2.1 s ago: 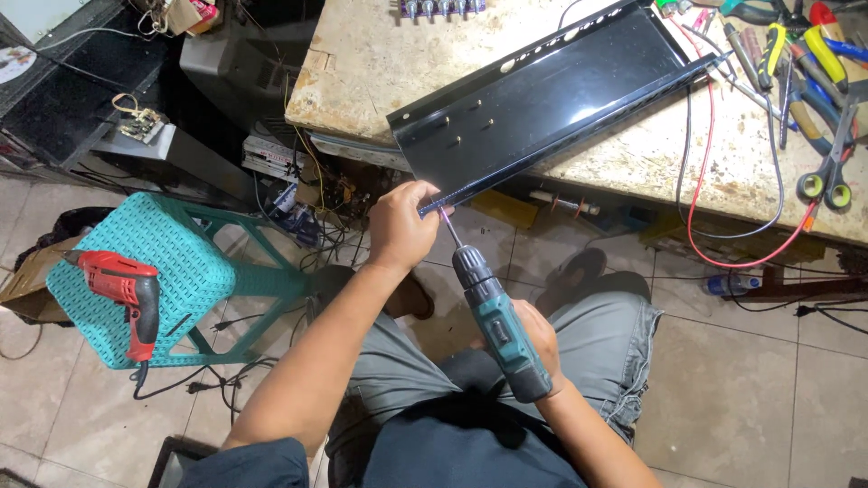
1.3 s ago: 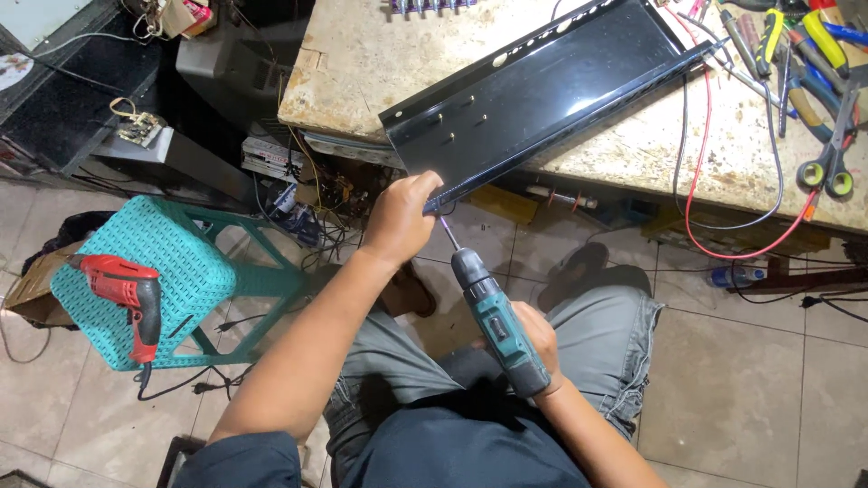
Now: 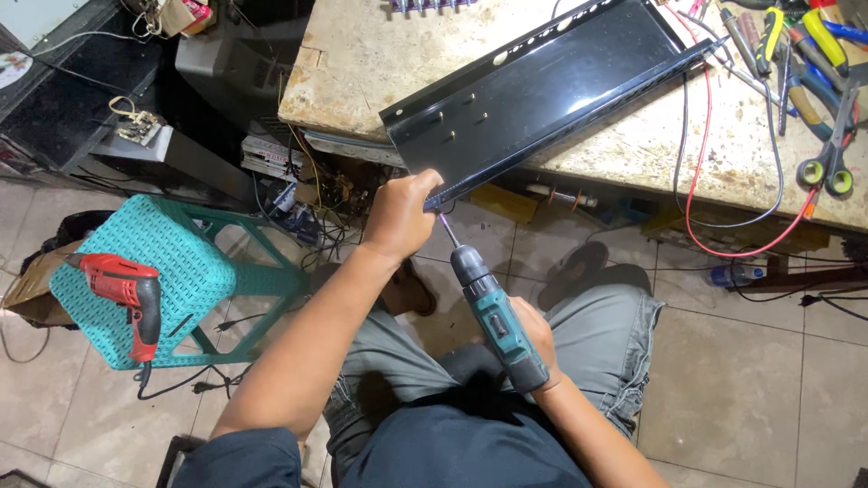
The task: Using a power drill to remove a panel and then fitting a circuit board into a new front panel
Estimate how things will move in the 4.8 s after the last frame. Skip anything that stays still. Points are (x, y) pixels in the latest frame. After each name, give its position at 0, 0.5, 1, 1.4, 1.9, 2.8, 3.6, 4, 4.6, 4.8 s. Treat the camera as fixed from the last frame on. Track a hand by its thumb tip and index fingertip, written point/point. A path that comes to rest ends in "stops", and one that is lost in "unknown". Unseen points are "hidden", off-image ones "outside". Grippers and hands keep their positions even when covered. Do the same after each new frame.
teal cordless drill: (498, 321) (502, 322) (603, 324) (793, 126) (817, 110) stops
black metal chassis with blue front panel: (542, 103) (546, 99) (520, 93) (517, 79) (504, 93) (525, 52) (513, 73) (505, 70) (512, 74) (501, 58)
left hand: (430, 209)/(439, 192) (432, 209)/(441, 193) (407, 187)/(409, 161) (491, 152)/(493, 115) (490, 129)/(504, 124) (533, 86)/(504, 76) (507, 83)/(487, 25) (457, 68)/(477, 2) (440, 100)/outside (469, 101)/outside
right hand: (473, 334)/(493, 306) (480, 331)/(497, 299) (590, 315)/(606, 279) (811, 170)/(840, 108) (709, 103)/(746, 36) (562, 85)/(577, 54) (537, 106)/(528, 16) (508, 105)/outside outside outside

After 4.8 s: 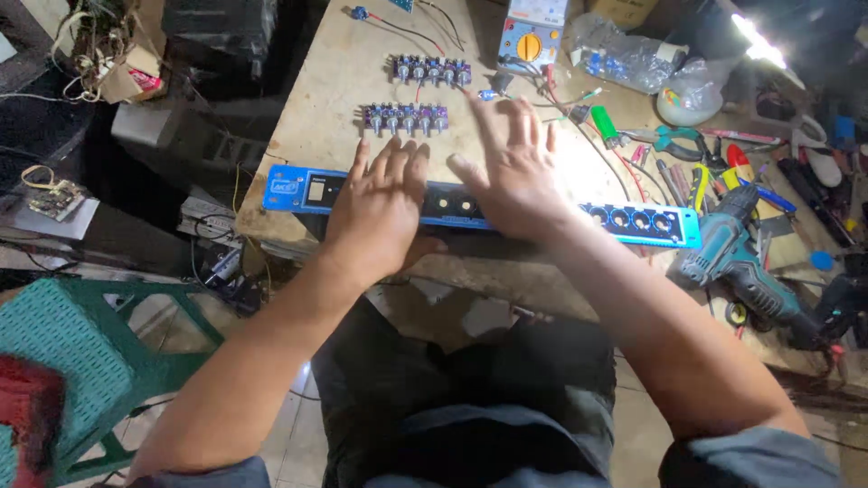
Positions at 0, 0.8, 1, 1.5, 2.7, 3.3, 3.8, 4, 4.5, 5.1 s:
black metal chassis with blue front panel: (477, 214) (474, 215) (481, 217) (476, 218) (490, 261) (483, 270) (483, 277) (473, 292) (475, 243) (476, 231)
left hand: (445, 250)/(424, 146) (464, 137)/(422, 79) (444, 133)/(395, 80) (444, 150)/(404, 98) (438, 283)/(405, 224) (477, 305)/(473, 242) (492, 337)/(474, 258) (466, 341)/(461, 317) (451, 291)/(462, 280) (416, 271)/(421, 267)
right hand: (450, 160)/(460, 98) (481, 164)/(507, 103) (565, 180)/(593, 130) (442, 216)/(467, 133) (601, 302)/(634, 251) (562, 310)/(587, 258) (534, 315)/(564, 284) (530, 343)/(547, 328) (529, 298)/(532, 285) (554, 296)/(565, 281)

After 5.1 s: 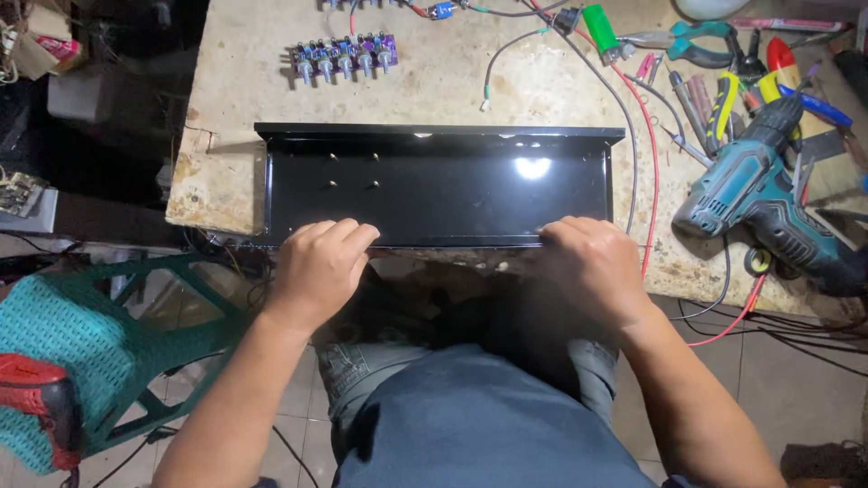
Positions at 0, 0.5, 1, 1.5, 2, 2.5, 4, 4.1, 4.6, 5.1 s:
purple circuit board with potentiometers: (342, 57) (342, 57) (342, 57) (342, 57) (342, 57) (344, 55) (327, 66) (325, 64) (324, 65) (331, 60)
left hand: (365, 248)/(369, 244) (431, 254)/(429, 244) (381, 261)/(387, 232) (323, 265)/(342, 243) (347, 259)/(321, 221) (337, 79)/(316, 32) outside/(315, 1) outside outside (306, 96)/(291, 51)
right hand: (532, 257)/(544, 239) (466, 258)/(482, 236) (526, 251)/(533, 231) (589, 257)/(588, 238) (571, 276)/(572, 240) (618, 282)/(632, 257) (602, 274)/(612, 248) (601, 273)/(611, 247) (611, 271)/(623, 239) (451, 21)/outside

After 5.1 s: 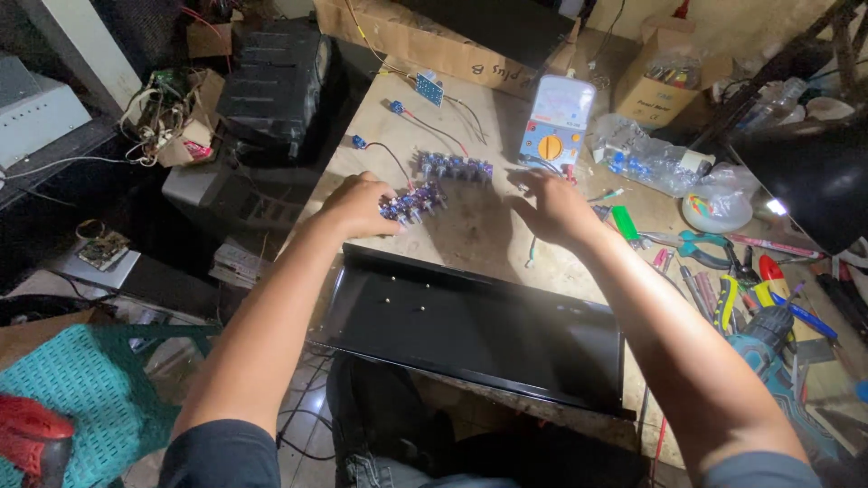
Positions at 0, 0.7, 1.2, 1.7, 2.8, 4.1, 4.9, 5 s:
purple circuit board with potentiometers: (454, 168) (454, 168) (463, 189) (537, 199) (576, 374) (580, 380) (584, 388) (589, 391)
purple circuit board with potentiometers: (412, 205) (402, 205) (397, 202) (379, 195) stops
left hand: (397, 234)/(391, 199) (374, 209)/(383, 192) (381, 205)/(390, 186) (486, 235)/(475, 202) (534, 366)/(540, 351) (541, 373)/(541, 359) (551, 379)/(546, 358) (565, 414)/(562, 376)
right hand: (515, 203)/(512, 182) (461, 196)/(476, 166) (472, 202)/(487, 183) (583, 229)/(567, 225) (614, 381)/(602, 361) (611, 378)/(605, 368) (613, 383)/(606, 375) (614, 389)/(607, 380)

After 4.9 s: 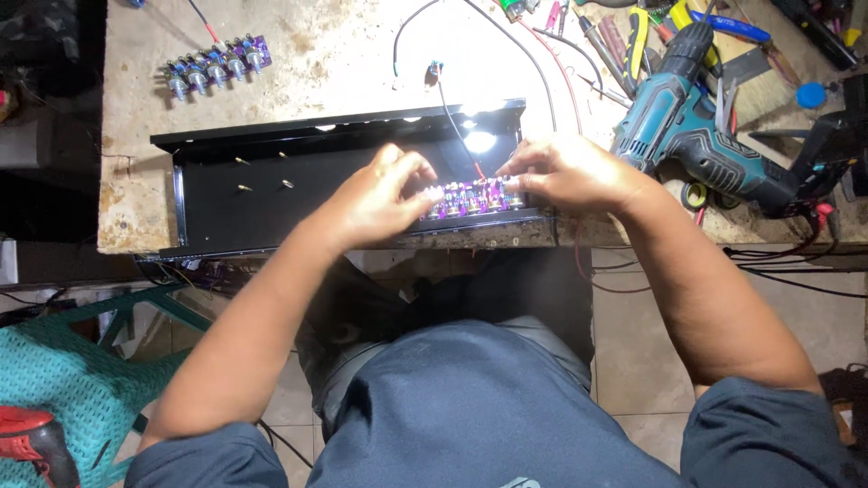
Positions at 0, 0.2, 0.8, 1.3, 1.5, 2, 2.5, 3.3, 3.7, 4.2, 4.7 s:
teal cordless drill: (685, 129) (685, 129) (685, 129) (685, 129) (685, 129) (685, 129) (685, 129) (685, 129) (685, 129) (685, 129) (705, 102)
black metal chassis with blue front panel: (346, 179) (346, 179) (347, 183) (348, 184) (346, 182) (346, 183) (347, 183) (343, 186) (332, 198) (320, 200) (320, 151)
purple circuit board with potentiometers: (472, 198) (472, 199) (475, 205) (477, 208) (476, 207) (478, 209) (471, 213) (461, 215) (472, 215) (470, 207) (462, 170)
left hand: (434, 203)/(430, 183) (453, 233)/(444, 195) (455, 241)/(464, 212) (451, 237)/(469, 220) (448, 231)/(470, 220) (449, 235)/(467, 218) (410, 241)/(432, 223) (414, 235)/(425, 226) (413, 233)/(423, 229) (407, 236)/(424, 219) (382, 221)/(400, 187)
right hand: (505, 182)/(502, 177) (503, 187)/(502, 181) (524, 243)/(511, 219) (522, 244)/(511, 225) (526, 241)/(509, 224) (537, 238)/(516, 216) (541, 245)/(523, 221) (505, 242)/(490, 228) (496, 245)/(484, 227) (531, 215)/(542, 170) (712, 157)/(716, 77)

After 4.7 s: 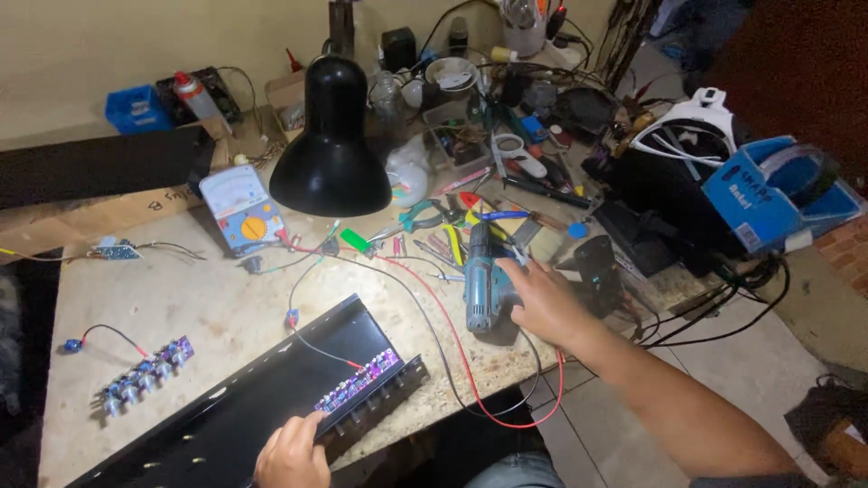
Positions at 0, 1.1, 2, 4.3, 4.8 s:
teal cordless drill: (499, 278) (519, 138) (546, 122) hidden hidden
black metal chassis with blue front panel: (251, 407) (255, 440) (251, 431) (247, 442) (247, 442)
left hand: (315, 452)/(323, 414) (313, 468)/(314, 423) (339, 447)/(330, 421) (310, 474)/(299, 472) (302, 466)/(284, 468)
right hand: (525, 307)/(498, 261) (529, 155)/(537, 122) (451, 238)/(454, 226) (305, 129)/(306, 126) (428, 139)/(425, 142)

